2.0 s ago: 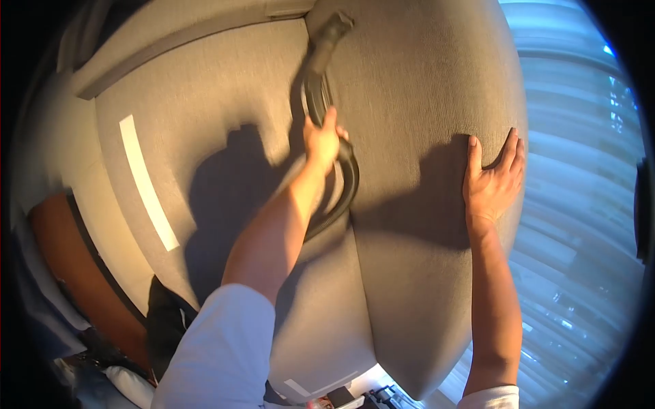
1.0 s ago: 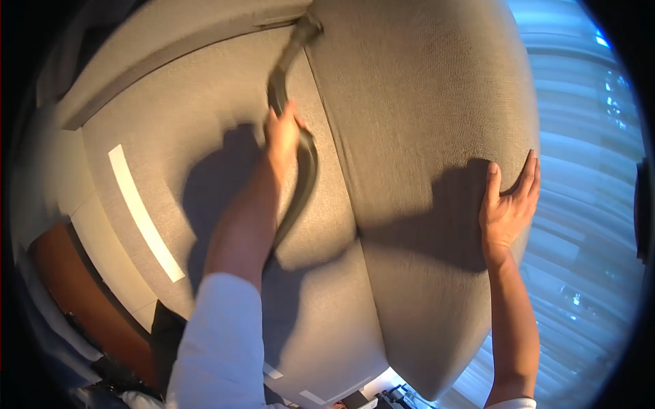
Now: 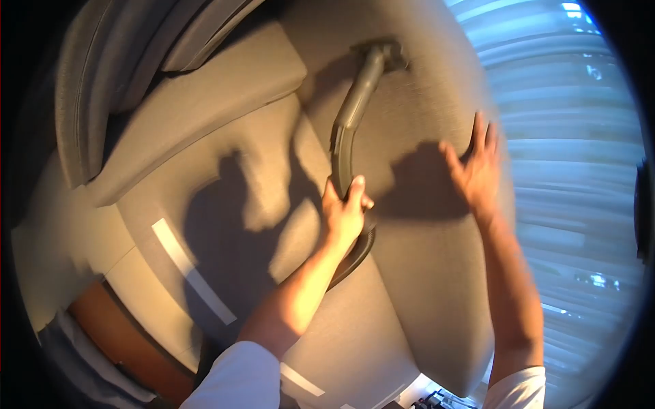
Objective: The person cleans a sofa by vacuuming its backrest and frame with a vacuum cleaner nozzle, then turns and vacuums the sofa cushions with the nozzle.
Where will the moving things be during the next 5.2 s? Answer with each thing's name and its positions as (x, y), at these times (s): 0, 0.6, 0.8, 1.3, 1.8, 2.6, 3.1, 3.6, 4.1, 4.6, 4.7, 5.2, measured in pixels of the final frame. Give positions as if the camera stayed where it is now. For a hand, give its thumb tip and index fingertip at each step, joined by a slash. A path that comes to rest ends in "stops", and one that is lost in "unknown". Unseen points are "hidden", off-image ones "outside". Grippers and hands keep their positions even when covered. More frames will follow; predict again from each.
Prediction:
vacuum nozzle with handle and hose: (357, 99) (353, 43) (367, 126) (350, 108) (313, 90) (375, 57) (365, 73) (144, 323) (50, 309) (123, 308) (196, 329) hidden
left hand: (360, 177)/(356, 181) (359, 127)/(355, 132) (370, 212)/(363, 211) (359, 182)/(354, 183) (324, 144)/(322, 149) (363, 136)/(347, 125) (315, 150)/(293, 133) (135, 394)/(124, 363) (82, 376)/(67, 351) (132, 368)/(122, 344) (152, 373)/(143, 350) (192, 365)/(192, 343)
right hand: (445, 142)/(480, 112) (442, 119)/(468, 93) (447, 120)/(473, 96) (442, 119)/(468, 94) (438, 121)/(465, 95) (443, 125)/(470, 100) (441, 117)/(465, 95) (404, 109)/(418, 125) (280, 400)/(271, 386) outside outside unknown

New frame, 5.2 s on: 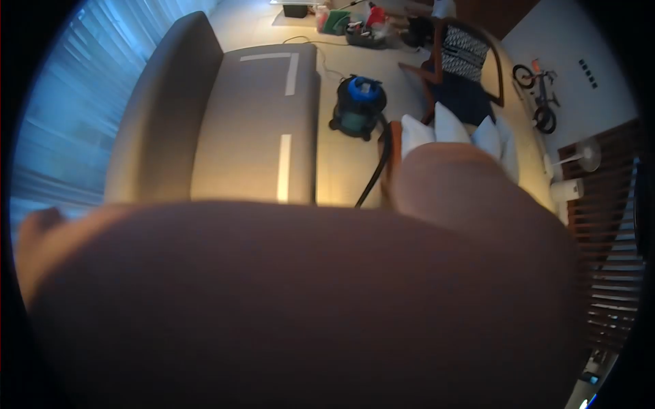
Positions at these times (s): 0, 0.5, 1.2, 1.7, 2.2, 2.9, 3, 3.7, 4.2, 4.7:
vacuum nozzle with handle and hose: (409, 408) (251, 310) (264, 253) (268, 236) (276, 279) (298, 341) (305, 339) (297, 376) (267, 384) (257, 389)
blue and black vacuum canister: (359, 106) (359, 106) (358, 106) (361, 114) (348, 130) (338, 170) (338, 174) hidden hidden hidden
left hand: (270, 314)/(265, 317) (291, 322)/(282, 327) (297, 265)/(277, 276) (304, 249)/(283, 263) (301, 296)/(286, 305) (315, 355)/(303, 360) (321, 355)/(311, 360) (337, 382)/(335, 388) (301, 395)/(297, 400) (294, 398)/(290, 401)
right hand: outside/(172, 403) (356, 142)/(356, 131) (359, 85)/(360, 78) (370, 92)/(368, 90) (355, 112)/(354, 107) (344, 161)/(342, 154) (347, 170)/(344, 161) (274, 236)/(274, 232) (247, 337)/(250, 328) (205, 384)/(217, 381)

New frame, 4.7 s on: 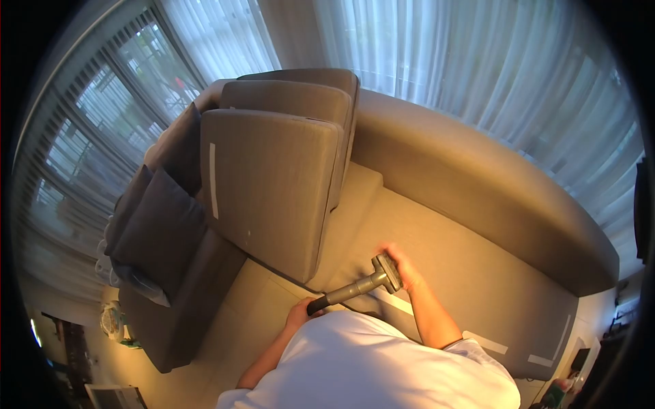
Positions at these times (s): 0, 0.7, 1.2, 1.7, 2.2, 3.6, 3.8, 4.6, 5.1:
vacuum nozzle with handle and hose: (355, 289) (334, 266) (295, 223) (291, 230) (291, 229) hidden (290, 199) (327, 201) (314, 219)
grey seat cushion with L-shaped strip: (312, 79) (312, 79) (312, 79) (296, 76) (284, 75) hidden (327, 129) (390, 164) (341, 93)
left hand: (322, 312)/(317, 303) (319, 288)/(314, 280) (278, 241)/(278, 235) stops
right hand: (390, 244)/(376, 248) (335, 245)/(335, 234) (331, 80)/(348, 72) (311, 73)/(327, 66) (297, 70)/(315, 70) unknown

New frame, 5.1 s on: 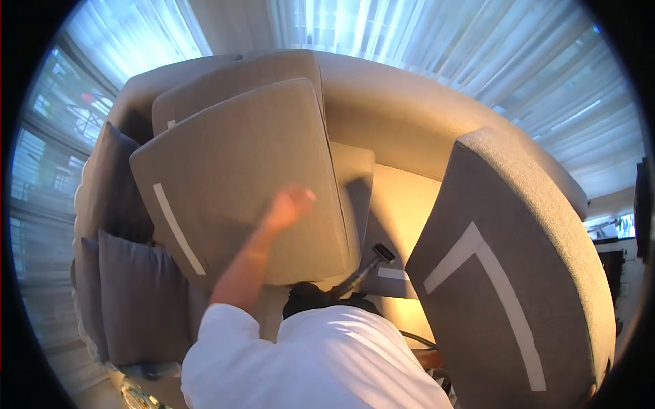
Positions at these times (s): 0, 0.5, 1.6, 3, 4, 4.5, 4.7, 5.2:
vacuum nozzle with handle and hose: (360, 274) (360, 274) (360, 274) (360, 274) (360, 274) (360, 274) (433, 253) (393, 268)
grey seat cushion with L-shaped strip: (512, 281) (475, 301) (494, 295) (499, 299) (434, 148) (350, 133) (348, 148) (347, 142)
grey seat cushion with straight strip: (230, 80) (253, 87) (299, 44) outside stops
grey seat cushion with straight strip: (246, 184) (246, 184) (246, 184) (269, 105) (315, 46) (339, 20) stops
left hand: (309, 201)/(304, 199) (246, 64)/(237, 60) outside (209, 12)/(186, 34) (212, 114)/(225, 98) (216, 121)/(200, 125) (242, 149)/(217, 159) (362, 348)/(342, 350)

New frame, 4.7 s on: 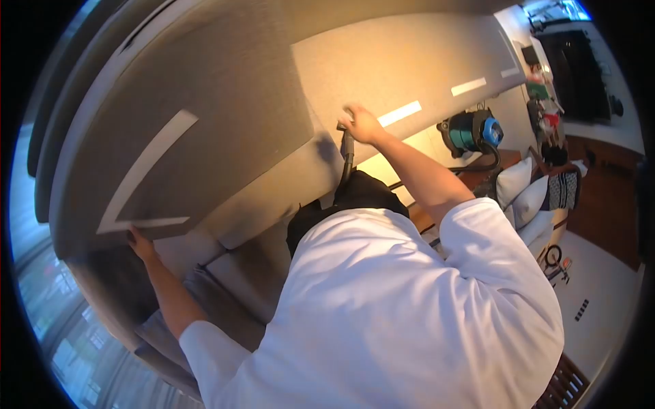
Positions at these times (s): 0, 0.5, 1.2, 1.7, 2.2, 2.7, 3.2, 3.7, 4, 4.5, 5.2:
vacuum nozzle with handle and hose: (347, 148) (344, 148) (311, 188) (359, 211) (347, 208) (258, 105) (282, 104) (300, 137) (305, 136) (187, 9) (260, 143)
left hand: (131, 222)/(130, 235) (323, 282)/(311, 289) (352, 206)/(341, 199) (360, 227)/(349, 215) (348, 231)/(325, 210) (313, 165)/(281, 167) (324, 139)/(296, 147) (335, 157)/(317, 164) (328, 145)/(316, 153) (236, 23)/(212, 37) (303, 150)/(290, 161)
right hand: (338, 122)/(345, 112) (338, 152)/(348, 150) (329, 172)/(333, 146) (331, 181)/(329, 169) (349, 159)/(334, 146) (187, 0)/(179, 5) (204, 30)/(165, 15) outside outside outside (145, 15)/(127, 19)

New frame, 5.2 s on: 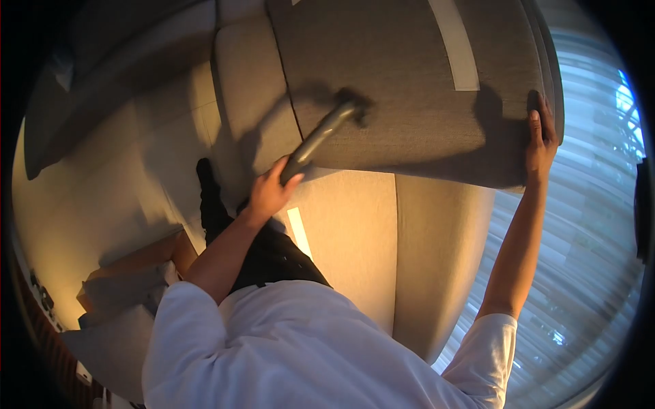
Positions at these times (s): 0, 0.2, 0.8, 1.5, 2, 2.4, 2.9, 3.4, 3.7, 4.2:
vacuum nozzle with handle and hose: (324, 131) (310, 149) (294, 155) (290, 169) (262, 165) (268, 153) (272, 148) (315, 170) (438, 91) (329, 107)
left hand: (298, 175)/(287, 157) (295, 185)/(284, 170) (286, 191)/(275, 176) (280, 200)/(271, 186) (256, 196)/(246, 188) (260, 186)/(248, 175) (257, 193)/(248, 185) (275, 214)/(263, 205) (379, 187)/(367, 147) (294, 151)/(288, 126)
right hand: (533, 110)/(538, 93) (536, 110)/(542, 94) (539, 109)/(544, 93) (444, 115)/(445, 100) (324, 127)/(326, 126) (327, 131)/(328, 126) (330, 114)/(328, 115) (364, 152)/(348, 145) (515, 211)/(533, 206) (540, 162)/(551, 166)

